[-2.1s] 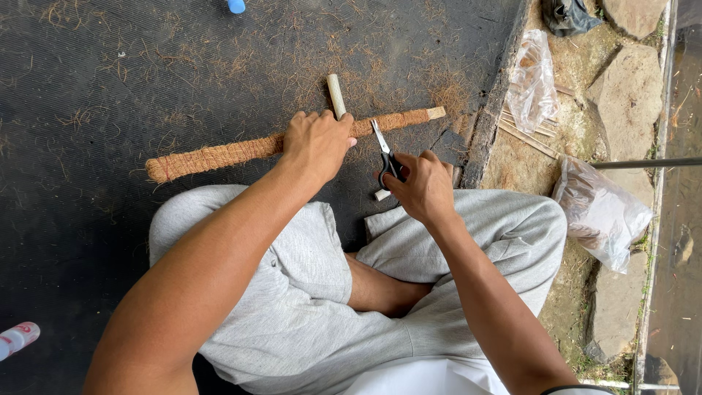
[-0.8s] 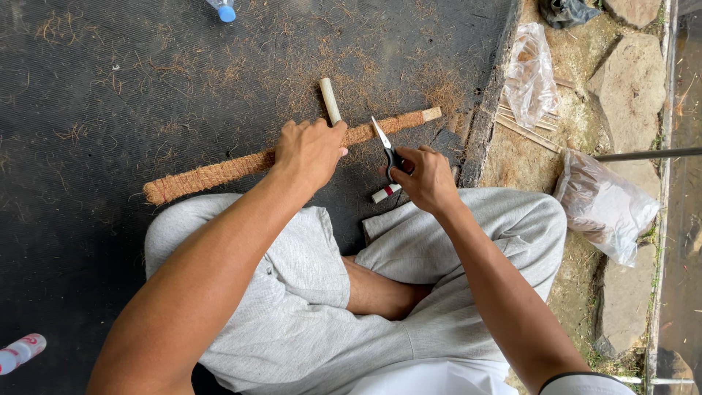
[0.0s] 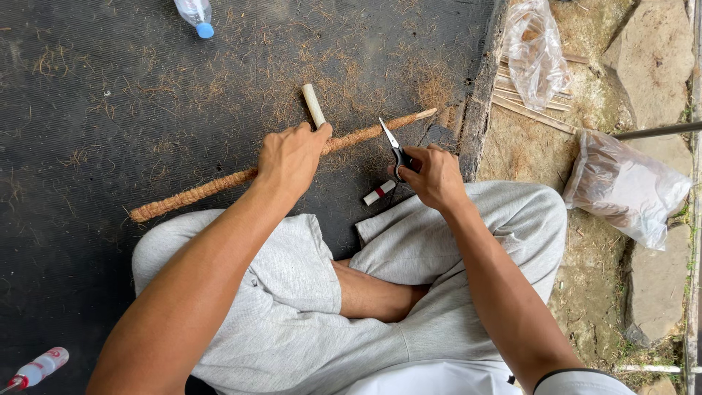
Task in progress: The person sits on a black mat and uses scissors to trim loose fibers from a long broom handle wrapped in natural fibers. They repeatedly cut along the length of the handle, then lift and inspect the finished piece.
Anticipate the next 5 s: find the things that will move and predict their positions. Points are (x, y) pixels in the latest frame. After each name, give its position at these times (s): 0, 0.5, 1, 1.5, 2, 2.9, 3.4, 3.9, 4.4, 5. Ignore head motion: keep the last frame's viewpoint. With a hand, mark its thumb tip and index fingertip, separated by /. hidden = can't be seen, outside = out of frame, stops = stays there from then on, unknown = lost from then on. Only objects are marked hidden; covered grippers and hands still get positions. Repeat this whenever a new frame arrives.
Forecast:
fiber-wrapped wooden pole: (283, 166) (280, 156) (280, 148) (285, 154) (286, 157) (285, 154) (284, 147) (268, 115) (253, 124) (293, 91)
black-handled scissors: (397, 151) (400, 156) (393, 157) (378, 159) (375, 164) (380, 159) (384, 155) (396, 146) (398, 147) (404, 147)
left hand: (309, 148)/(320, 131) (310, 144)/(320, 129) (319, 153)/(308, 129) (318, 155)/(315, 136) (320, 158)/(311, 144) (322, 157)/(314, 140) (320, 154)/(308, 138) (287, 130)/(266, 127) (278, 129)/(263, 128) (294, 116)/(279, 120)
right hand: (391, 168)/(404, 156) (393, 177)/(410, 157) (386, 177)/(403, 160) (374, 180)/(386, 150) (374, 188)/(387, 156) (372, 183)/(390, 156) (379, 176)/(393, 158) (382, 162)/(394, 153) (383, 162)/(394, 151) (394, 156)/(401, 146)

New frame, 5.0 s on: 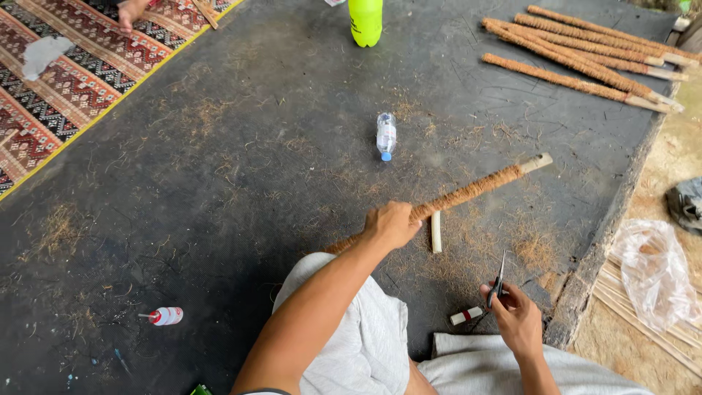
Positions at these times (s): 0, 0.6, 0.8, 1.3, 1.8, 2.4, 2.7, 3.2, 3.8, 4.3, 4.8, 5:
fiber-wrapped wooden pole: (426, 210) (417, 214) (402, 226) (379, 235) (342, 203) (333, 176) (371, 202) (434, 202) (466, 178) (521, 199) (488, 194) (461, 182)
black-handled scissors: (497, 286) (495, 285) (497, 286) (516, 292) (608, 309) (686, 308) (602, 260) (516, 275) (501, 271) (463, 272) (455, 268) (448, 263)
left hand: (419, 226)/(406, 224) (411, 223)/(410, 218) (405, 225)/(406, 227) (386, 240)/(387, 234) (347, 208)/(349, 202) (362, 185)/(350, 172) (394, 234)/(399, 197) (459, 242)/(506, 180) (480, 84)/(448, 136) (548, 107)/(505, 175) (489, 115)/(456, 174) (447, 100)/(413, 158)
right hand: (486, 289)/(494, 285) (484, 293)/(488, 293) (485, 292)/(489, 294) (503, 305)/(511, 296) (588, 323)/(596, 308) (645, 318)/(673, 279) (585, 278)/(630, 236) (510, 294)/(511, 278) (485, 271)/(494, 258) (449, 280)/(456, 262) (442, 275)/(445, 260) (435, 276)/(440, 262)

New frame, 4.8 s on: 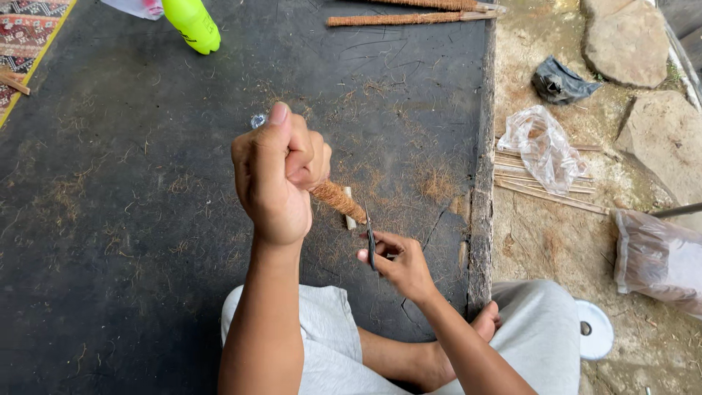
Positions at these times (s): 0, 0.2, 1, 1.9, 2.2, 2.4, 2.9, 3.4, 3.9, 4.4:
fiber-wrapped wooden pole: (316, 187) (295, 182) (322, 205) (341, 223) (342, 228) (342, 232) (350, 247) (337, 260) (330, 253) (341, 251)
black-handled scissors: (370, 239) (363, 237) (379, 237) (380, 252) (377, 253) (386, 252) (386, 255) (378, 261) (376, 261) (390, 253)
left hand: (271, 114)/(281, 179) (230, 113)/(238, 178) (292, 177)/(268, 215) (283, 278)/(254, 275) (278, 292)/(246, 287) (280, 299)/(254, 295) (294, 355)/(273, 325) (274, 347)/(261, 312) (260, 335)/(252, 301) (285, 328)/(261, 309)
right hand: (358, 253)/(360, 235) (354, 256)/(358, 239) (369, 258)/(367, 240) (379, 276)/(377, 258) (376, 280)/(377, 265) (381, 276)/(382, 265) (388, 280)/(384, 258) (384, 287)/(375, 263) (375, 287)/(373, 265) (395, 280)/(388, 261)

